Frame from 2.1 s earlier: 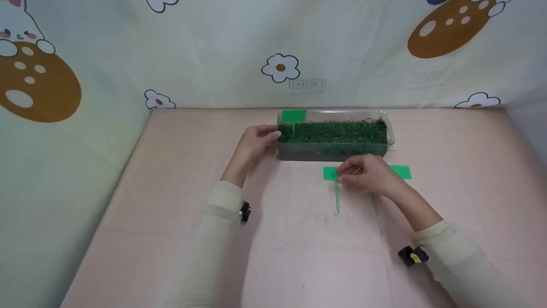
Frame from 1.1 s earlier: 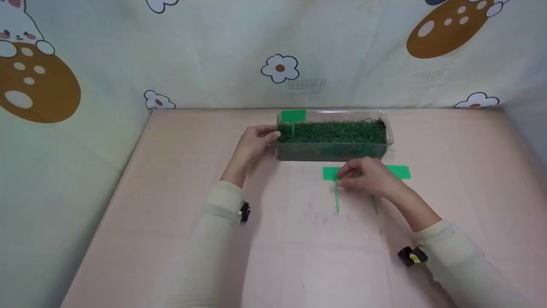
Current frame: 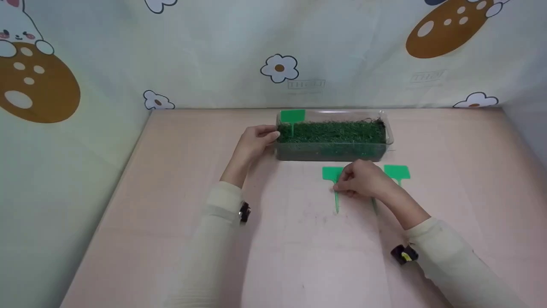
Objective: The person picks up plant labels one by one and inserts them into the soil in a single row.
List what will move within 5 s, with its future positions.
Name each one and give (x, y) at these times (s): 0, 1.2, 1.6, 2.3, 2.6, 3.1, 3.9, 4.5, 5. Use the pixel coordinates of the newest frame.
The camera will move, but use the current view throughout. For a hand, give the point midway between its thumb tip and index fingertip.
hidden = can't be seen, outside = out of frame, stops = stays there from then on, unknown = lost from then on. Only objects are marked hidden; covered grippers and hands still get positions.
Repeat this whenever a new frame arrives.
green T-shaped plant label: (333, 178) (330, 178) (327, 178) (327, 179) (327, 180) (327, 180) (325, 178) (323, 177) (323, 175)

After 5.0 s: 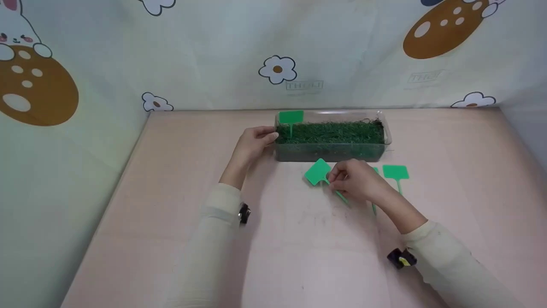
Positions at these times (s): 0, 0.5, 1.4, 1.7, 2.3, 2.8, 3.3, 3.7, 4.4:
green T-shaped plant label: (321, 175) (320, 173) (320, 170) (320, 167) (320, 164) (320, 162) (319, 159) (319, 157) (320, 155)
right hand: (327, 188) (327, 186) (325, 182) (324, 181) (325, 178) (325, 176) (323, 174) stops

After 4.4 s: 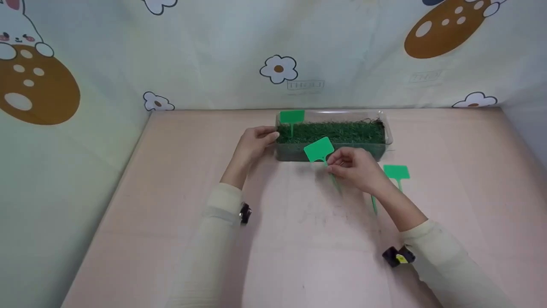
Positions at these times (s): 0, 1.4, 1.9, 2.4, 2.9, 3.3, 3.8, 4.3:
green T-shaped plant label: (321, 154) (322, 147) (322, 145) (323, 143) (322, 141) (322, 140) (321, 136) (319, 133)
right hand: (326, 170) (326, 163) (324, 161) (324, 159) (323, 158) (322, 157) (322, 151) (321, 148)

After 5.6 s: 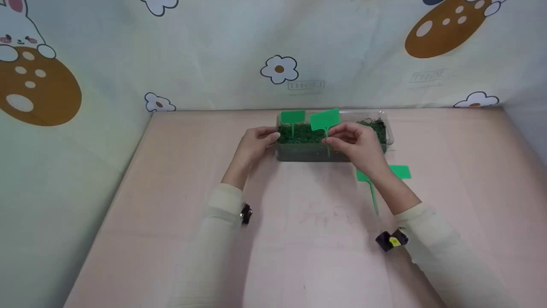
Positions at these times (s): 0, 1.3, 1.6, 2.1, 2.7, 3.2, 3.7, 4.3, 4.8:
green T-shaped plant label: (326, 125) (325, 114) (325, 113) (327, 110) (325, 110) (322, 111) (320, 114) stops
right hand: (324, 140) (320, 128) (319, 126) (320, 123) (318, 121) (316, 121) (317, 126) stops

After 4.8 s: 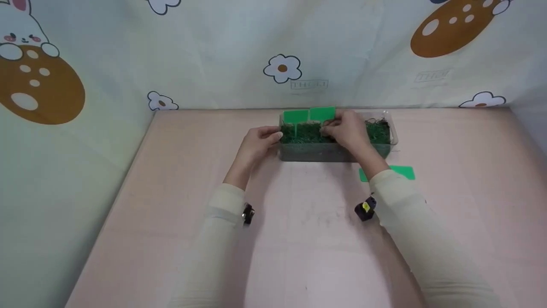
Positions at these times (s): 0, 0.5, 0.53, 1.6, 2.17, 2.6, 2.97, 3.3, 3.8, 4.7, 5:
right hand: (319, 129) (320, 129) (320, 129) (321, 131) (326, 129) (328, 128) (331, 128) (334, 126) (337, 125) (343, 125) (346, 125)

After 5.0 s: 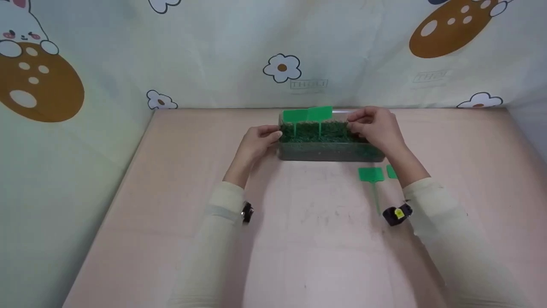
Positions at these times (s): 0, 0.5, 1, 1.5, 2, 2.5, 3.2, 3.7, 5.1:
right hand: (345, 125) (350, 126) (353, 128) (359, 132) (360, 136) (360, 146) (367, 159) (369, 166) (374, 197)

